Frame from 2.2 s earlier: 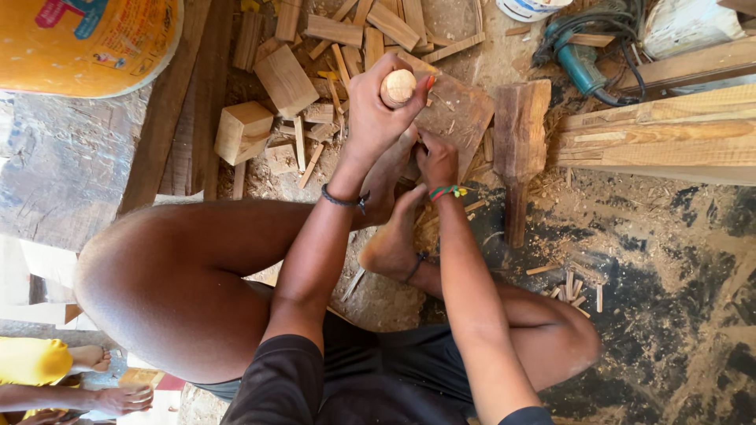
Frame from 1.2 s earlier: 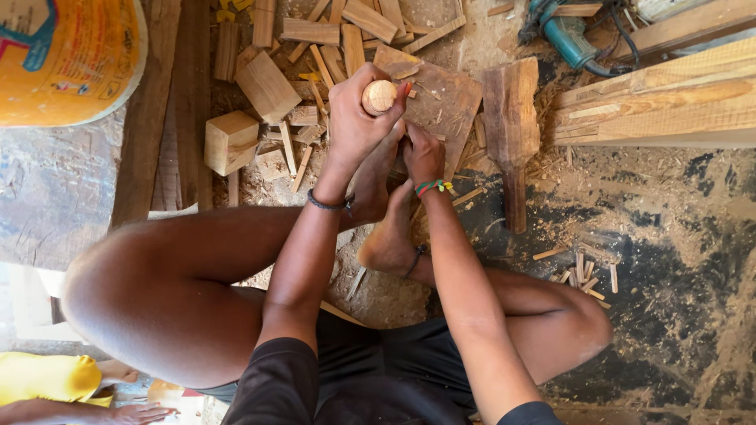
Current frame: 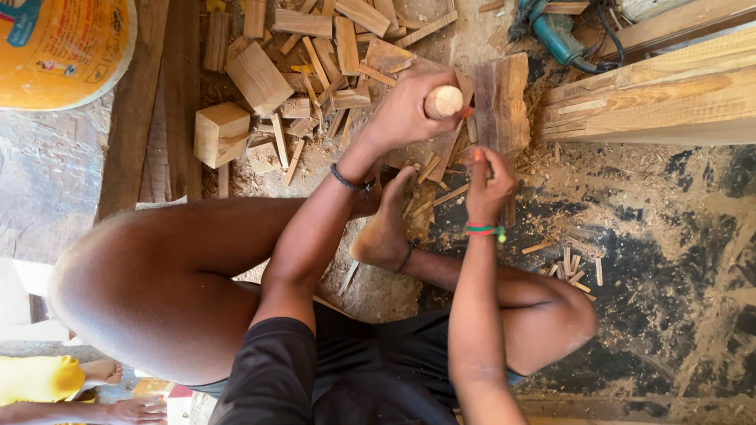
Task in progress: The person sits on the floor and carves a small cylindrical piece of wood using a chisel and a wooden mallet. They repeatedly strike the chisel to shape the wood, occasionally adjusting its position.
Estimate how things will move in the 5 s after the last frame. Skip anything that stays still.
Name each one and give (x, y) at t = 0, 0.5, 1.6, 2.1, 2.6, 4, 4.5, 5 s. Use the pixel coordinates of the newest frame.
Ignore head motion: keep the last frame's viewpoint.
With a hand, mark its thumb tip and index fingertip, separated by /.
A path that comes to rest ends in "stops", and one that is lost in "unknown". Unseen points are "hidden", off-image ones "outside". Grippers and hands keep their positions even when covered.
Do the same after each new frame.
chisel with round wooden handle: (442, 104) (441, 79) (354, 67) (364, 84) (402, 104) (455, 155) (457, 162) (424, 110)
left hand: (467, 111)/(450, 101) (466, 90)/(445, 81) (401, 56)/(385, 58) (405, 73)/(387, 77) (433, 102)/(414, 100) (487, 160)/(466, 147) (491, 166)/(467, 154) (463, 112)/(438, 108)
right hand: (478, 153)/(473, 149) (512, 43)/(514, 37) (418, 140)/(431, 155) (391, 132)/(387, 118) (556, 249)/(572, 255) (507, 210)/(499, 207) (572, 267)/(587, 272) (483, 181)/(504, 178)

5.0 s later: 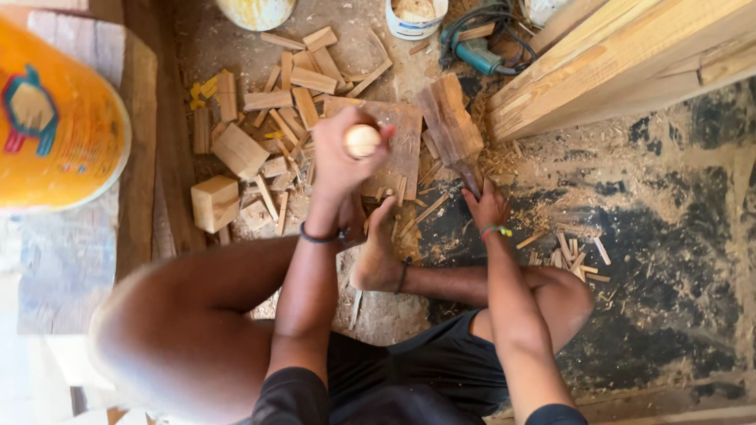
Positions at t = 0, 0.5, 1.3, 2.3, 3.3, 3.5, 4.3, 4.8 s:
chisel with round wooden handle: (361, 142) (341, 125) (338, 126) (349, 137) (370, 141) stops
wooden mallet: (452, 130) (458, 141) (448, 150) stops
small flat wood piece: hidden (428, 137) (428, 137) (399, 157) hidden hidden hidden hidden
left hand: (393, 134)/(373, 137) (373, 110)/(357, 117) (369, 113)/(350, 116) (377, 130)/(355, 129) (393, 140)/(372, 131) (393, 143)/(371, 134) (394, 140)/(375, 127) (399, 138)/(376, 132)
right hand: (462, 194)/(480, 186) (491, 210)/(509, 191) (441, 144)/(450, 126) (390, 160)/(398, 153) (387, 155)/(387, 148) (393, 150)/(394, 146) (389, 153)/(388, 159) (390, 155)/(389, 158)

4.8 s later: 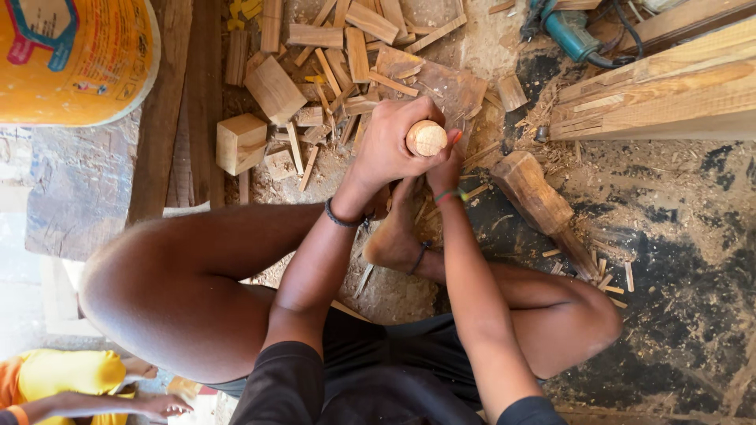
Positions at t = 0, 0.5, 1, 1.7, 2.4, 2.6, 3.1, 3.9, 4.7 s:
chisel with round wooden handle: (426, 139) (438, 118) (466, 158) (448, 119) (454, 94) (457, 100) (434, 109) (439, 103) (452, 100)
wooden mallet: (539, 201) (539, 201) (503, 229) (517, 276) outside outside (355, 396) outside outside
left hand: (456, 145)/(430, 131) (467, 133)/(448, 124) (472, 174)/(469, 158) (473, 130)/(460, 117) (472, 118)/(462, 100) (476, 124)/(465, 110) (465, 128)/(467, 96) (461, 132)/(465, 116) (472, 119)/(455, 108)
right hand: (431, 137)/(430, 139) (547, 202)/(571, 196) (533, 240)/(560, 216) (532, 225)/(559, 214) (646, 293)/(720, 295) (635, 275)/(735, 278) (526, 220)/(620, 175) (528, 214)/(625, 170) (544, 365)/(555, 364)

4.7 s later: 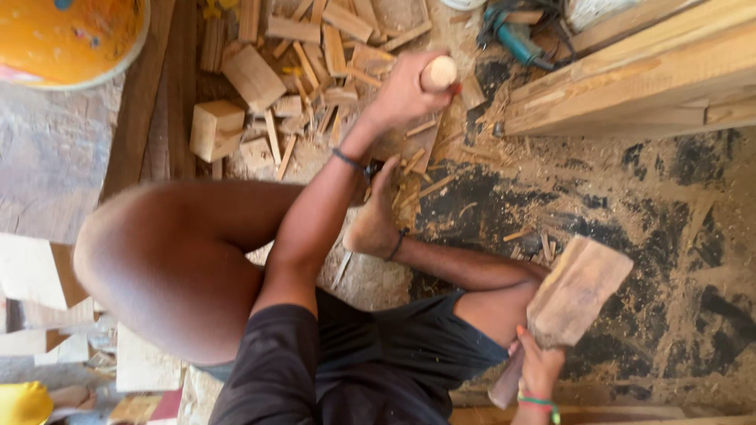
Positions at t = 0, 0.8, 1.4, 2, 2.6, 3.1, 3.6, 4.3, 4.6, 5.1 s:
chisel with round wooden handle: (438, 74) (420, 54) (431, 71) (427, 68) (422, 64) (410, 61) (433, 77) (437, 115) (423, 101) (381, 55)
wooden mallet: (573, 301) (569, 298) (626, 175) (485, 120) (615, 216) (627, 211) (675, 168) (528, 106) (553, 129) (493, 130)
left hand: (455, 89)/(440, 81) (443, 72)/(429, 65) (447, 92)/(434, 77) (435, 92)/(439, 67) (443, 81)/(426, 70) (436, 79)/(420, 70) (448, 91)/(435, 81) (437, 124)/(438, 112) (435, 116)/(428, 104) (416, 50)/(400, 55)
right hand: (521, 330)/(530, 328) (522, 328)/(538, 327) (549, 233)/(640, 213) (508, 188)/(562, 120) (541, 253)/(571, 245) (542, 249)/(576, 241) (601, 173)/(695, 171) (513, 186)/(591, 143) (517, 188)/(587, 169) (473, 163)/(515, 152)

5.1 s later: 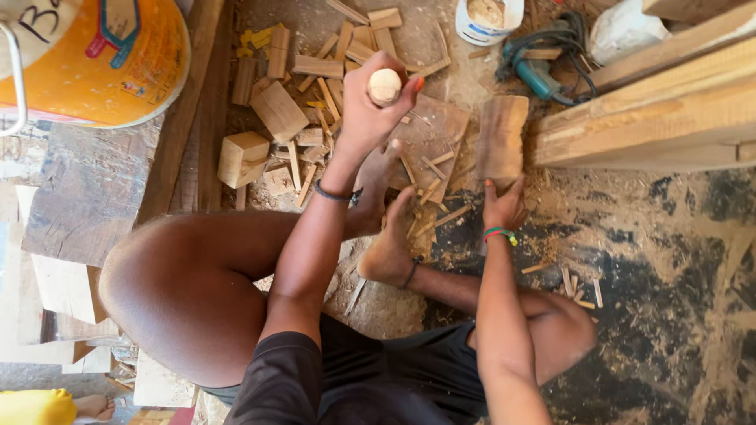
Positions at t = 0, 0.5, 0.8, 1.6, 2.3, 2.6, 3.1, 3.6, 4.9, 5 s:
chisel with round wooden handle: (384, 86) (368, 70) (366, 68) (379, 75) (403, 109) (395, 108) (344, 83) (361, 83) (394, 95) (420, 107)
wooden mallet: (502, 148) (473, 127) stops
left hand: (419, 81)/(403, 86) (398, 61)/(376, 61) (396, 60)/(375, 59) (410, 77)/(390, 71) (434, 105)/(415, 105) (424, 113)/(409, 103) (383, 72)/(363, 75) (392, 79)/(373, 78) (420, 98)/(404, 93) (441, 114)/(426, 104)
right hand: (482, 179)/(526, 169) (427, 143)/(421, 135) (428, 148)/(427, 139) (405, 157)/(409, 148) (556, 262)/(577, 258) (542, 209)/(544, 199) (399, 142)/(391, 128) (401, 141)/(391, 128) (485, 184)/(499, 181) (470, 196)/(490, 192)

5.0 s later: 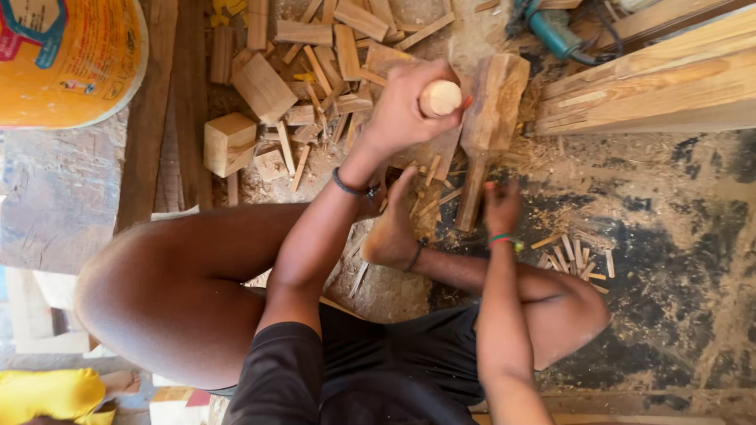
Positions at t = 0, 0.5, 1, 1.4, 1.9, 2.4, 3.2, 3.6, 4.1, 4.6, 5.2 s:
chisel with round wooden handle: (439, 99) (435, 90) (432, 91) (435, 89) (447, 89) (442, 70) (428, 91) (428, 95) (429, 100) (421, 88) hidden
wooden mallet: (493, 117) (493, 117) (493, 117) (493, 117) (490, 114) (555, 117) (509, 156) (481, 146) (593, 155) (509, 143) (484, 149)
left hand: (463, 108)/(447, 96) (459, 96)/(440, 87) (456, 99)/(438, 91) (462, 96)/(444, 88) (464, 101)/(448, 91) (468, 91)/(454, 76) (446, 109)/(448, 89) (453, 106)/(448, 64) (452, 107)/(436, 94) (434, 111)/(437, 92) (425, 103)/(430, 89)
right hand: (486, 182)/(508, 177) (473, 185)/(481, 186) (467, 184)/(474, 188) (469, 186)/(476, 191) (462, 178)/(474, 176) (502, 192)/(515, 182) (511, 245)/(551, 229) (509, 222)/(537, 206) (514, 230)/(556, 215) (514, 227)/(556, 205) (510, 223)/(548, 204)

